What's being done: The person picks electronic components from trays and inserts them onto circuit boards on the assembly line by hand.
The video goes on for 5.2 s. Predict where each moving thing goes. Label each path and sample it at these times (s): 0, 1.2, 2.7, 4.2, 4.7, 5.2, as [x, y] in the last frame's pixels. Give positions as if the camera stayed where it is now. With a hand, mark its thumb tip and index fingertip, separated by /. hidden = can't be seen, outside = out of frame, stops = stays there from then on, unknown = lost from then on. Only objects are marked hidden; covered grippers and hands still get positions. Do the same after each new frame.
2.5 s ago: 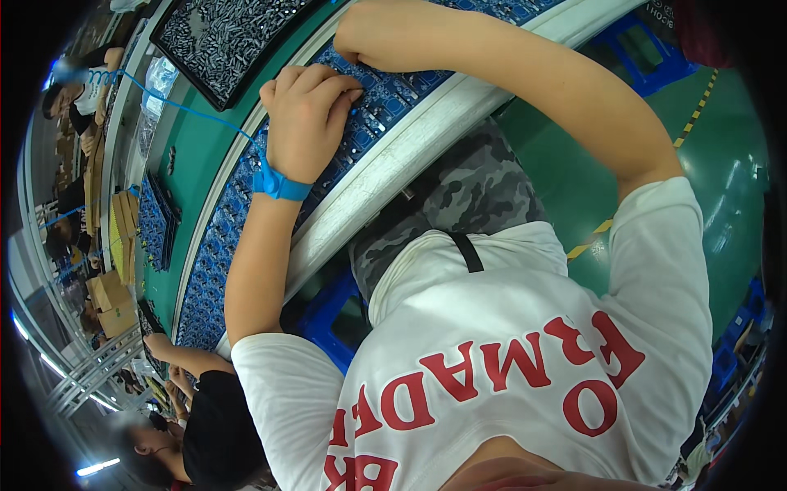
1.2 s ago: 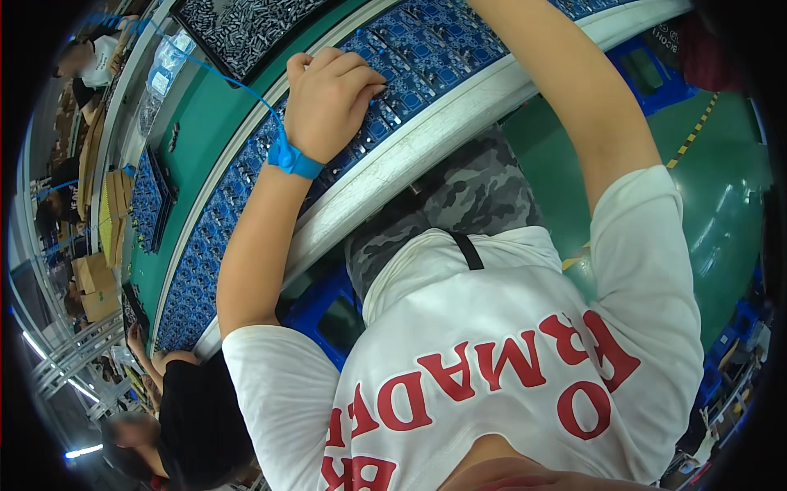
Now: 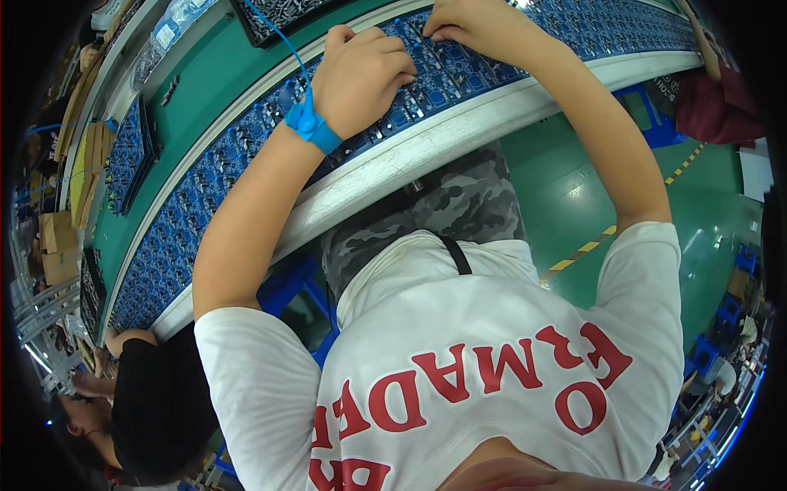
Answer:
left hand: [403, 75]/[405, 74] [401, 73]/[406, 74] [317, 34]/[338, 22] [406, 106]/[417, 104] [403, 110]/[413, 107] [410, 109]/[420, 108]
right hand: [438, 35]/[432, 30] [440, 65]/[440, 62] [427, 65]/[428, 63] [431, 71]/[435, 69] outside outside

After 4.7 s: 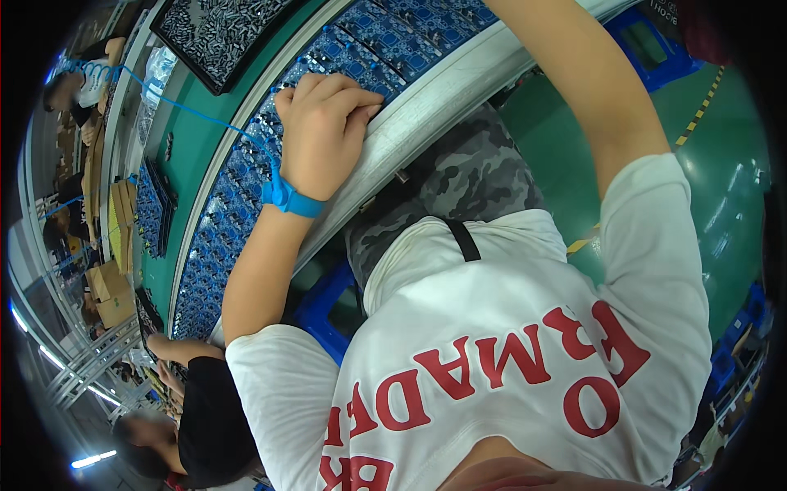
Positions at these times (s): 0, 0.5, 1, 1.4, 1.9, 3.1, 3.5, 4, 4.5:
small black cylindrical capacitor: hidden hidden hidden hidden hidden [286, 5] [323, 22] [348, 33] hidden
left hand: [366, 108]/[375, 102] [373, 105]/[382, 101] [377, 105]/[386, 105] [376, 105]/[387, 105] [370, 107]/[382, 104] [277, 10]/[287, 3] [317, 25]/[321, 16] [345, 33]/[353, 27] [345, 34]/[355, 33]
right hand: outside outside outside outside outside outside/[366, 1] outside/[357, 1] stops

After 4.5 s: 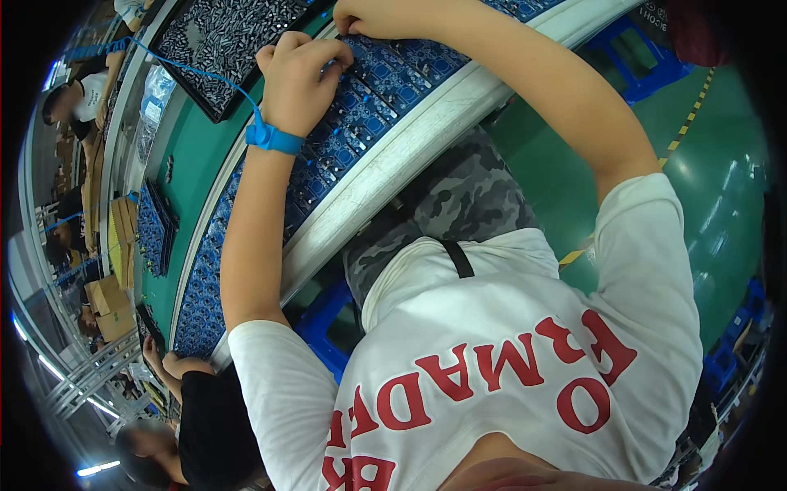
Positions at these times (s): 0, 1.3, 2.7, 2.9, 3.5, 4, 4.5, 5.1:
left hand: [338, 62]/[348, 61] [343, 56]/[354, 53] [246, 40]/[244, 37] [239, 42]/[235, 36] [241, 48]/[237, 39] [269, 50]/[272, 39] [339, 81]/[346, 69] [360, 82]/[369, 77]
right hand: [352, 26]/[350, 26] [366, 19]/[362, 17] [389, 43]/[393, 42] [383, 41]/[382, 46] stops

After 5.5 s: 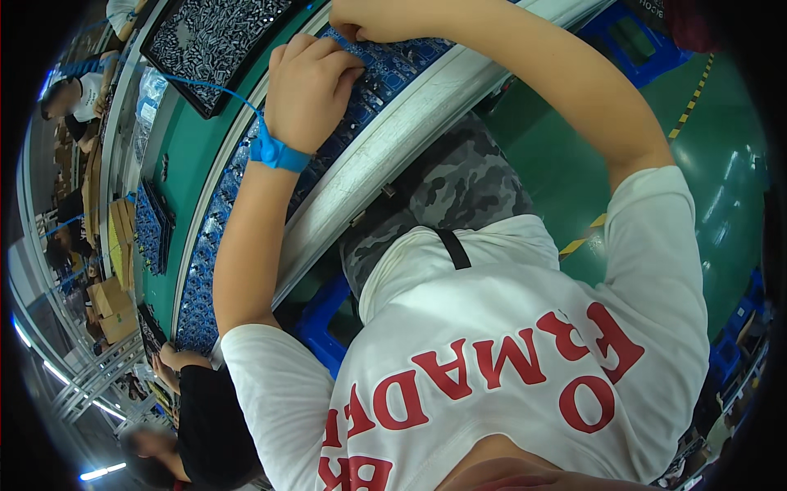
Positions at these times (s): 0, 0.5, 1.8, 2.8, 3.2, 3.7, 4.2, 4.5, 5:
small black cylindrical capacitor: hidden hidden hidden hidden hidden hidden hidden [334, 69] [356, 77]
left hand: [351, 71]/[357, 67] [351, 73]/[354, 68] [354, 71]/[358, 65] [355, 71]/[359, 67] [354, 70]/[362, 64] [247, 24]/[242, 21] [245, 28]/[248, 24] [322, 79]/[333, 64] [344, 84]/[352, 76]
right hand: [359, 32]/[359, 33] outside [387, 51]/[385, 51] [386, 52]/[388, 51] [388, 51]/[394, 52] [390, 55]/[394, 51] [388, 58]/[391, 54] [377, 58]/[382, 55] [390, 58]/[397, 55]

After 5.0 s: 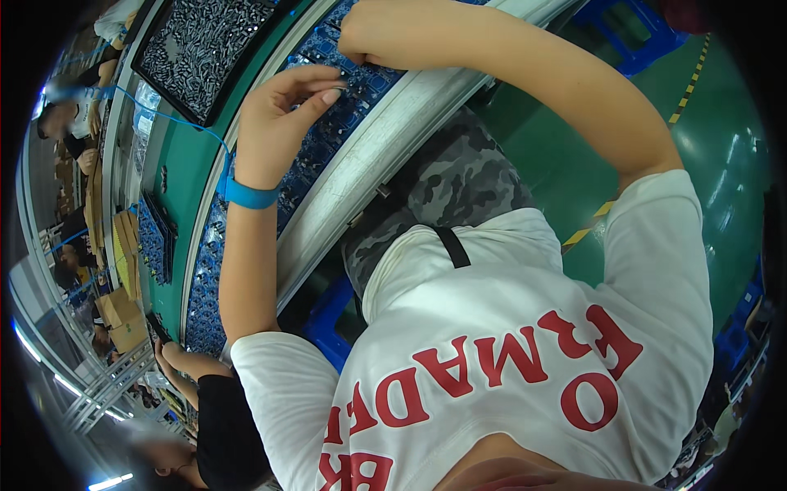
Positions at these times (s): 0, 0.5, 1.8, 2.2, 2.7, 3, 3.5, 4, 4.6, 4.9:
left hand: [333, 86]/[340, 78] [358, 93]/[367, 87] [364, 94]/[374, 89] [361, 101]/[374, 94] [371, 97]/[383, 95] [375, 89]/[383, 86] [375, 90]/[379, 93] [377, 96]/[382, 96] [365, 76]/[381, 74] [238, 36]/[234, 34]
right hand: [378, 57]/[385, 54] [386, 43]/[392, 38] [364, 33]/[373, 24] outside outside outside outside outside outside outside

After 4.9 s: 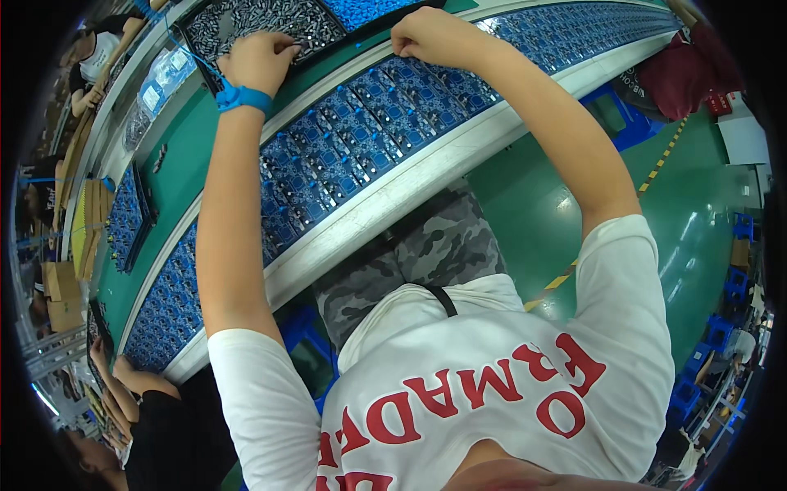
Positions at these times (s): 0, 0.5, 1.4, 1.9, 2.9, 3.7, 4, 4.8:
small blue electronic component: hidden hidden hidden hidden hidden [417, 71] [406, 59] [404, 58]
left hand: [291, 44]/[287, 40] [318, 37]/[317, 37] [387, 78]/[390, 75] stops
right hand: [404, 51]/[402, 48] [402, 52]/[401, 50] [398, 52]/[395, 49] [399, 49]/[398, 47] outside [427, 72]/[422, 68] stops

